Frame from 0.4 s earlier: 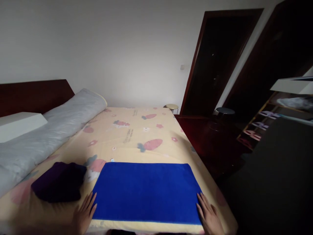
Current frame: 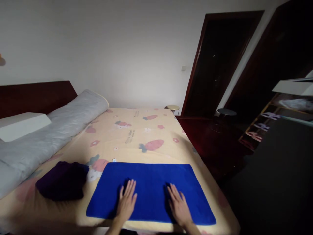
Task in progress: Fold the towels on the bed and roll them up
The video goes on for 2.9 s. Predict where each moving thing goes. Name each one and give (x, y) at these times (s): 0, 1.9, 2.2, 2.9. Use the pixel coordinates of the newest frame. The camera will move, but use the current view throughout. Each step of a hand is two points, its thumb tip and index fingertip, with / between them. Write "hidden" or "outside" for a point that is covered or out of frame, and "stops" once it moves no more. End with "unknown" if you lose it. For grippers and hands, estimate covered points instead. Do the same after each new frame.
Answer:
left hand: (134, 194)/(136, 183) (134, 186)/(136, 176) (124, 173)/(124, 166) (142, 171)/(143, 163)
right hand: (171, 199)/(167, 187) (167, 193)/(164, 183) (170, 176)/(168, 168) (154, 172)/(153, 164)

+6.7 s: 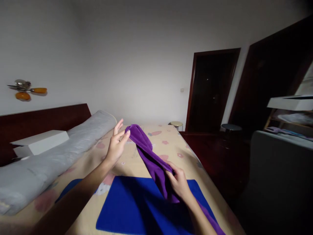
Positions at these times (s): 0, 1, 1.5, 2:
purple towel: (156, 166) (151, 183) (143, 186) (138, 168)
left hand: (131, 130)/(133, 134) (108, 148)/(99, 151) (108, 144)/(102, 149) (89, 139)/(79, 148)
right hand: (165, 168)/(159, 162) (208, 161)/(213, 165) (200, 163)/(196, 160) (205, 167)/(201, 161)

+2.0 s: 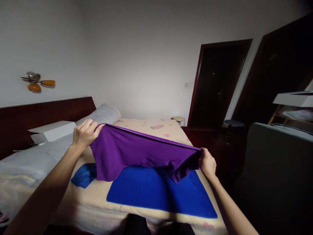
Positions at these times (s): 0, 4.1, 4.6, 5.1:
royal blue towel: (159, 189) (158, 165) (160, 164) (170, 145)
purple towel: (144, 150) (96, 171) stops
left hand: (103, 125)/(95, 132) (158, 167)/(159, 167) (159, 165)/(159, 165) (145, 134)/(143, 136)

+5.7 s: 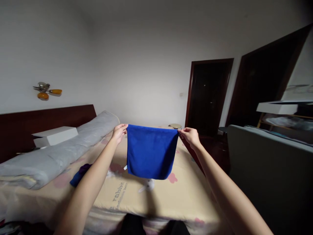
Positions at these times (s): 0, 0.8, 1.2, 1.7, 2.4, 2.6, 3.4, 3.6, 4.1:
royal blue towel: (152, 151) (144, 146) (145, 148) (146, 149) (149, 154) (148, 159) (151, 165) (152, 178) (153, 184)
left hand: (130, 125)/(127, 126) (122, 123)/(119, 123) (123, 122)/(120, 123) (125, 127)/(122, 124) (126, 130)/(123, 130) (128, 135)/(125, 135) (135, 170)/(133, 172) (134, 196)/(134, 199) (134, 200)/(134, 202)
right hand: (177, 128)/(180, 134) (171, 128)/(167, 126) (171, 125)/(168, 127) (172, 126)/(172, 131) (172, 127)/(177, 135) (169, 130)/(174, 137) (170, 165)/(171, 171) (169, 190)/(174, 194) (177, 202)/(176, 201)

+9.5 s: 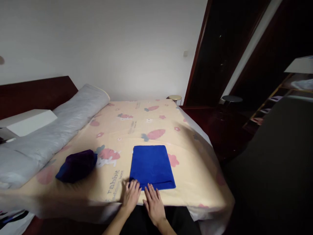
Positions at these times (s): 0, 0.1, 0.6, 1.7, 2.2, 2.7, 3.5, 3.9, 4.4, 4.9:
left hand: (140, 189)/(141, 182) (143, 195)/(147, 185) (140, 197)/(144, 186) (128, 190)/(136, 186) (127, 191)/(130, 189) (129, 189)/(135, 183) (145, 197)/(148, 185) (140, 194)/(142, 183) (142, 191)/(145, 181) (141, 187)/(144, 178)
right hand: (143, 200)/(143, 187) (144, 199)/(143, 186) (171, 195)/(171, 185) (173, 189)/(169, 187) (176, 190)/(173, 188) (176, 188)/(175, 186) (159, 198)/(159, 185) (157, 196)/(157, 184) (163, 191)/(161, 184) (164, 186)/(163, 179)

